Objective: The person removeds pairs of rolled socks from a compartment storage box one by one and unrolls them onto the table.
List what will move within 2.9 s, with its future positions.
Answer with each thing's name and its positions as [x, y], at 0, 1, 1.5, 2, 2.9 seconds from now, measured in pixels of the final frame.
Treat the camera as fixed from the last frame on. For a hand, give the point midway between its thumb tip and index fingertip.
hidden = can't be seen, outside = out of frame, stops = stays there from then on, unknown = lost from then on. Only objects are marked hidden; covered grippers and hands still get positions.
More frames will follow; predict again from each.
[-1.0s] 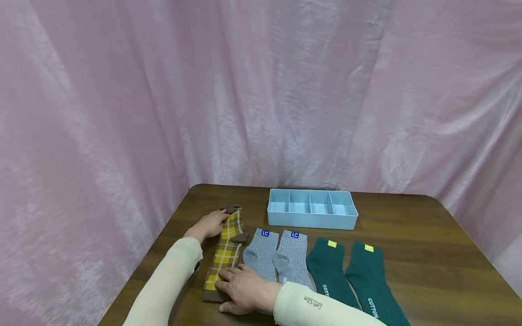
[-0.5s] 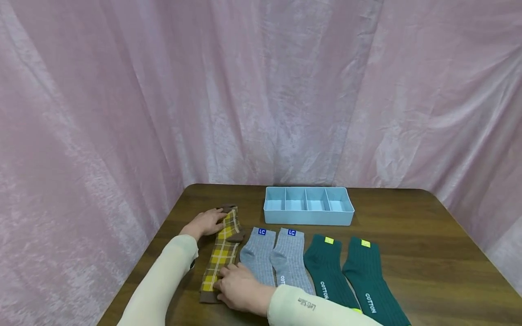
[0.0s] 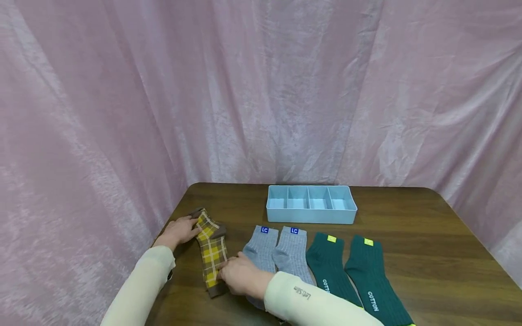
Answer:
yellow plaid sock pair: [211, 246] [203, 234] [202, 240] [214, 251] [228, 254]
left hand: [198, 224] [175, 246] [179, 259] [199, 276] [221, 273]
right hand: [223, 281] [230, 253] [227, 246] [229, 244] [235, 243]

